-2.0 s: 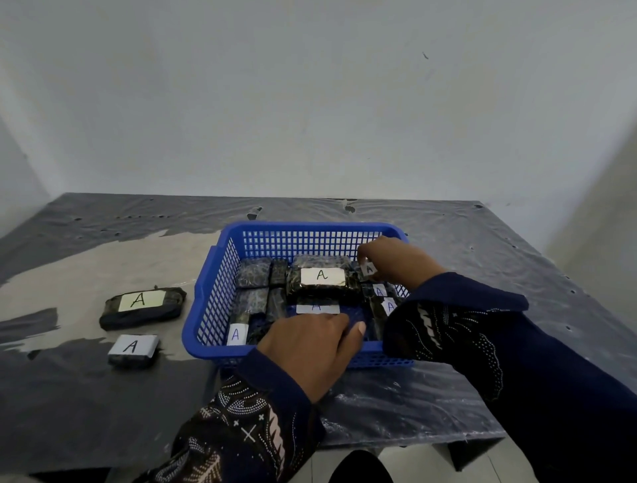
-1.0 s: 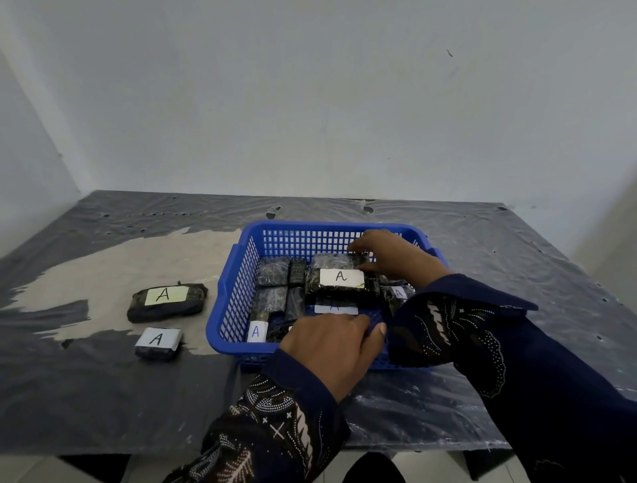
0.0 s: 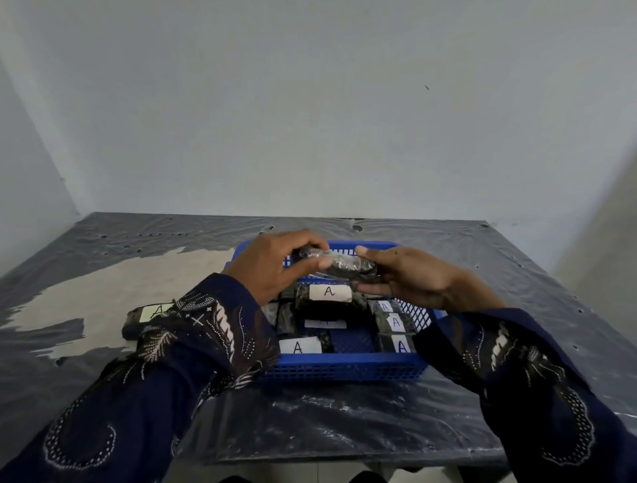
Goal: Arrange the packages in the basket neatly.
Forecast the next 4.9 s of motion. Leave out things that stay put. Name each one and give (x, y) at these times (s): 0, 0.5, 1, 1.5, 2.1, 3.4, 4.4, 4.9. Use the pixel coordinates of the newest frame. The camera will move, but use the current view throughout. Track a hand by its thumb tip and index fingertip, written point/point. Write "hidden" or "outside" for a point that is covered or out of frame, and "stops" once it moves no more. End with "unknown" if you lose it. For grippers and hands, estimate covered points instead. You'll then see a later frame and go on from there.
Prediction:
long gray plastic-wrapped package: (338, 264) (316, 263) (297, 243) (299, 270) (330, 273) hidden hidden (325, 279)
tiny narrow dark packet: (289, 288) (289, 288) (289, 288) (289, 288) (289, 288) hidden (295, 262) (283, 258)
left hand: (326, 260)/(326, 249) (303, 224)/(302, 252) (293, 242)/(294, 232) (300, 254)/(302, 256) (246, 266)/(238, 243) (237, 273)/(240, 256) (295, 267)/(293, 255) (280, 260)/(277, 260)
right hand: (358, 249)/(344, 266) (319, 283)/(320, 239) (300, 290)/(328, 251) (314, 289)/(306, 267) (341, 281)/(327, 268) (283, 299)/(291, 280) (306, 242)/(299, 252) (320, 327)/(328, 315)

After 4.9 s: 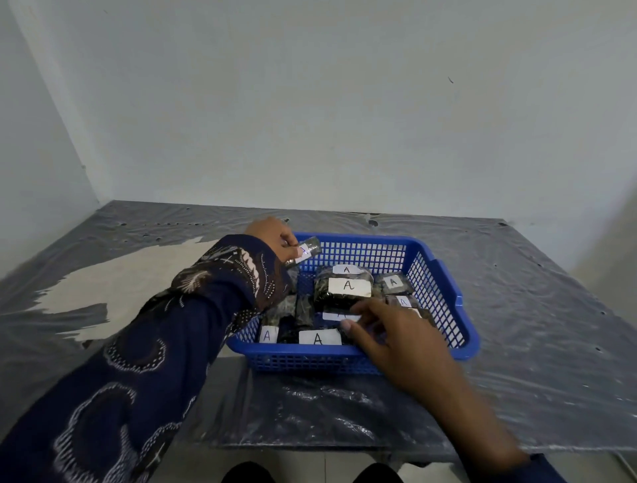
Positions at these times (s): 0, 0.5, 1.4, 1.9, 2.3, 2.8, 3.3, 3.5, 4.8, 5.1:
tiny narrow dark packet: (305, 250) (306, 260) (309, 277) stops
left hand: (301, 251)/(298, 251) (311, 266)/(295, 261) (306, 288)/(299, 274) (303, 306)/(303, 284) (305, 301)/(312, 284) (301, 316)/(306, 292) (307, 311)/(311, 297) (305, 317)/(314, 291) (308, 297)/(319, 295) (310, 315)/(313, 297)
right hand: (344, 319)/(350, 308) (352, 320)/(367, 337) stops

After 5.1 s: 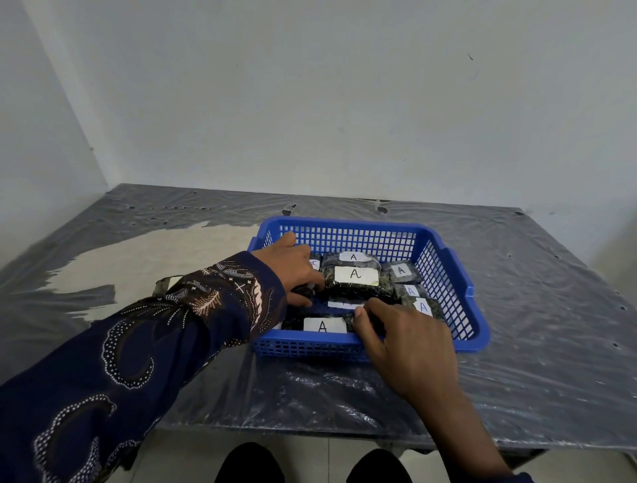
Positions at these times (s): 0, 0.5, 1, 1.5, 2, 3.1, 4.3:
slim dark packet with white A label: (307, 291) (302, 271) (322, 263) (324, 285) (315, 297) (309, 286) (306, 293)
left hand: (314, 301)/(318, 284) (308, 253)/(312, 241) (312, 243)/(318, 244) (318, 302)/(317, 294) (313, 268)/(315, 275) (262, 264)/(251, 231) (262, 266)/(249, 230)
right hand: (360, 308)/(375, 328) (360, 307)/(373, 327) (334, 279)/(344, 271) (339, 279)/(339, 258) (319, 285)/(314, 260) (305, 306)/(307, 263) (298, 300)/(307, 273)

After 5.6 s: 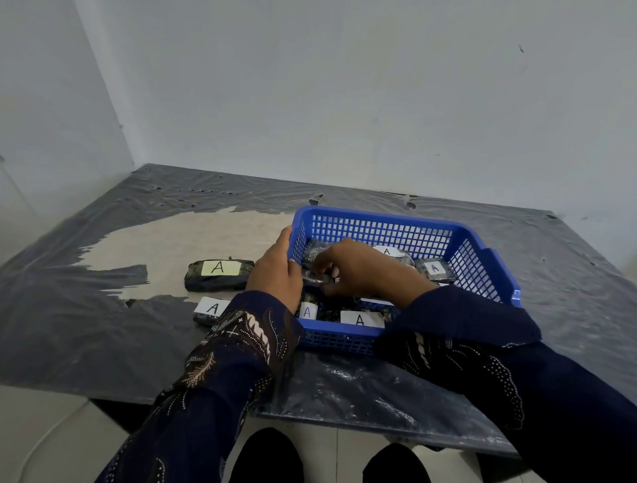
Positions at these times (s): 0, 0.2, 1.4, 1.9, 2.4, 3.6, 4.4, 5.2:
small gray packet with blue A label: (317, 278) (320, 263) (315, 276) (315, 277) (316, 281) stops
left hand: (291, 255)/(289, 218) (291, 258)/(288, 223) (289, 242)/(291, 234) (290, 241)/(289, 229) (289, 241)/(291, 229) (289, 242)/(284, 227) stops
right hand: (323, 285)/(314, 270) (332, 258)/(323, 253) (320, 291)/(312, 261) (321, 278)/(314, 261) (319, 287)/(311, 266) (340, 299)/(345, 275) (346, 302)/(346, 277) (322, 267)/(313, 241)

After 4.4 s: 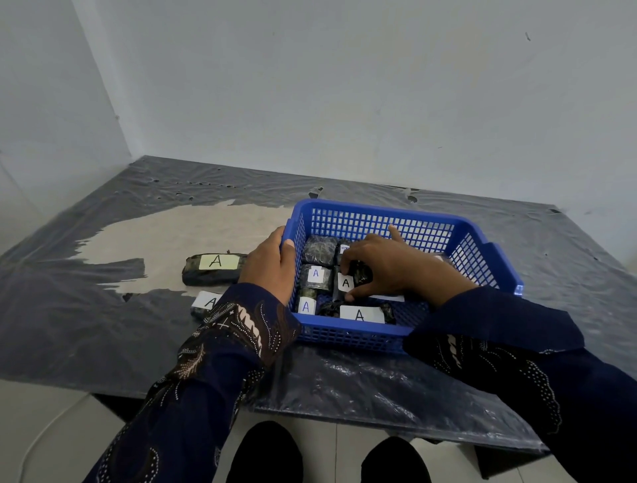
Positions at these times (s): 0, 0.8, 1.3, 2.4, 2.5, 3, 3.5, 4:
square gray plastic-wrapped packet: (320, 250) (316, 249) (314, 239) (351, 228) (355, 227) (327, 232) (326, 240) (326, 245)
left hand: (289, 236)/(283, 220) (287, 236)/(284, 220) (288, 237)/(286, 223) (345, 209)/(346, 199) (350, 207)/(348, 199) (329, 216)/(324, 210) (327, 227)/(315, 222) (314, 254)/(307, 232)
right hand: (345, 296)/(346, 272) (321, 262)/(312, 235) (321, 248)/(306, 229) (363, 222)/(361, 201) (369, 224)/(371, 199) (366, 301)/(378, 320) (370, 299)/(393, 326) (370, 300)/(393, 327)

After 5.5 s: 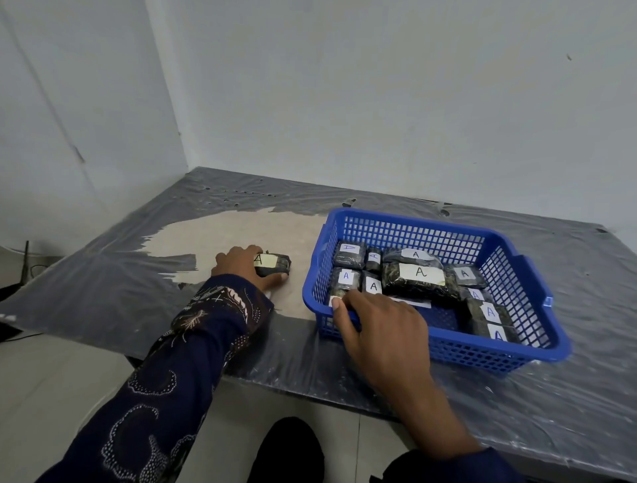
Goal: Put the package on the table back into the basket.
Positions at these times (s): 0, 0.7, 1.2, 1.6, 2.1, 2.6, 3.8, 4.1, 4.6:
long black package with yellow A label: (259, 264) (367, 254) (434, 276) (424, 291) (428, 296) (439, 288) (424, 293) (423, 294) (420, 301)
left hand: (287, 278)/(263, 260) (382, 269)/(362, 231) (409, 281)/(389, 288) (394, 300)/(376, 316) (388, 300)/(380, 317) (399, 300)/(405, 304) (408, 302)/(409, 314) (407, 302)/(408, 314) (407, 302)/(401, 319)
right hand: (340, 297)/(356, 321) (381, 289)/(383, 224) (466, 292)/(449, 264) (451, 308)/(433, 280) (456, 310)/(437, 289) (464, 307)/(442, 268) (446, 305)/(426, 277) (425, 305)/(417, 275) (412, 304)/(399, 284)

